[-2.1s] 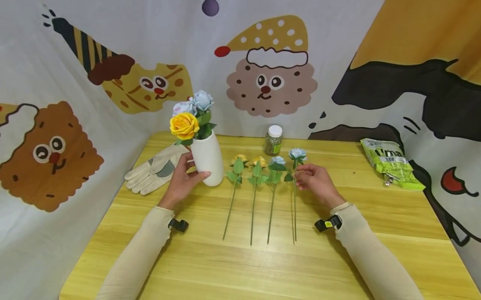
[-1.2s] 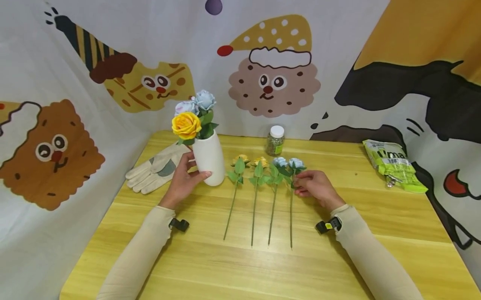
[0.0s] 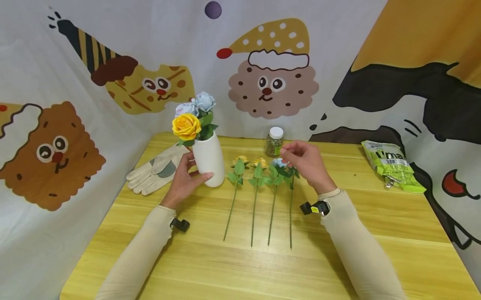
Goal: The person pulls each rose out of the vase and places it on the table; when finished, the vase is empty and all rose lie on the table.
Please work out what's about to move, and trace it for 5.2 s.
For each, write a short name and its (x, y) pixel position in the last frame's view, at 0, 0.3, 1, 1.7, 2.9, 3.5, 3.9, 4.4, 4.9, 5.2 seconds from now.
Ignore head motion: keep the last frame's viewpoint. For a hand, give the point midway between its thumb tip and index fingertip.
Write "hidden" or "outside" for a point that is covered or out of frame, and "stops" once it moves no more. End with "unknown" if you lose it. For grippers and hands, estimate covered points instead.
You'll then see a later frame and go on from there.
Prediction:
yellow rose: (186, 127) (186, 127) (186, 127) (187, 128) (228, 96) (277, 90) (334, 96) (334, 101) (324, 123) (321, 138)
right hand: (283, 150) (269, 145) (213, 137) (199, 138) (223, 110) (257, 104) (301, 110) (316, 121) (319, 142) (323, 156)

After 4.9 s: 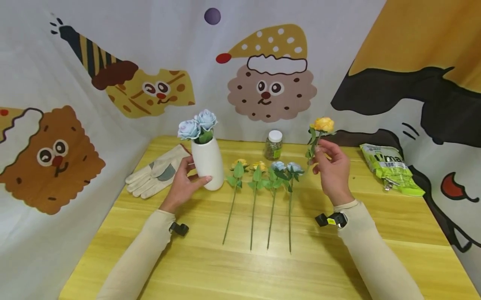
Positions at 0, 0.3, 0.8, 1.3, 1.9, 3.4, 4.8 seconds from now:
yellow rose: (322, 127) (319, 141) (318, 164) (311, 170) stops
right hand: (317, 145) (322, 158) (322, 180) (318, 185) (316, 185) (289, 151) (214, 134)

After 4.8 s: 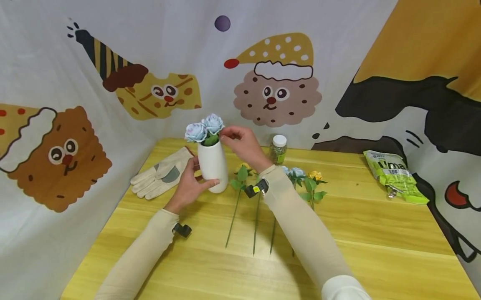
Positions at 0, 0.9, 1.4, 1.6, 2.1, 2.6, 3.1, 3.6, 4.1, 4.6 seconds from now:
light blue rose: (213, 124) (214, 118) (219, 107) (220, 104) (243, 93) (288, 82) (336, 92) (344, 113) (323, 134) (325, 152)
right hand: (220, 137) (217, 133) (220, 123) (219, 121) (235, 105) (275, 93) (315, 101) (329, 124) (319, 147) (325, 165)

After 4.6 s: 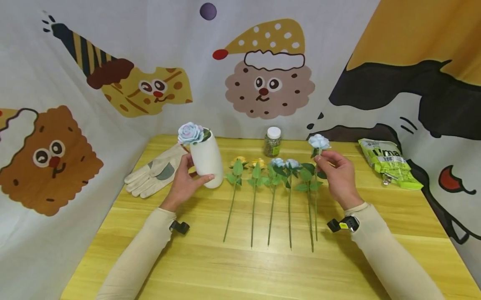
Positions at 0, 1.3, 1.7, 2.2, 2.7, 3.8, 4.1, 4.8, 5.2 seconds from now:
light blue rose: (319, 143) (326, 167) stops
right hand: (319, 156) (330, 176) (329, 177) (333, 175) (336, 170) (286, 156) (259, 153) (201, 148) (197, 142)

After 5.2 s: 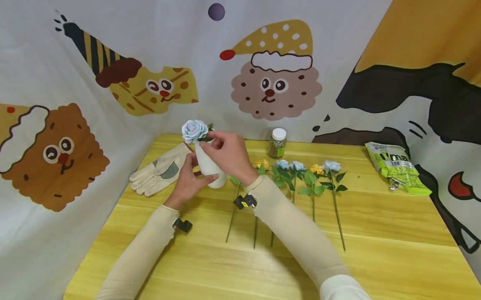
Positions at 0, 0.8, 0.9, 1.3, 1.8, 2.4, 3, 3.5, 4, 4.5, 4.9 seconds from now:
light blue rose with lilac center: (195, 131) (194, 128) (195, 127) (205, 117) (228, 107) (273, 100) (318, 116) (339, 123) (327, 137) (347, 147) (360, 157)
right hand: (202, 142) (199, 140) (202, 138) (208, 129) (223, 118) (258, 107) (302, 118) (325, 130) (321, 148) (345, 160) (360, 169)

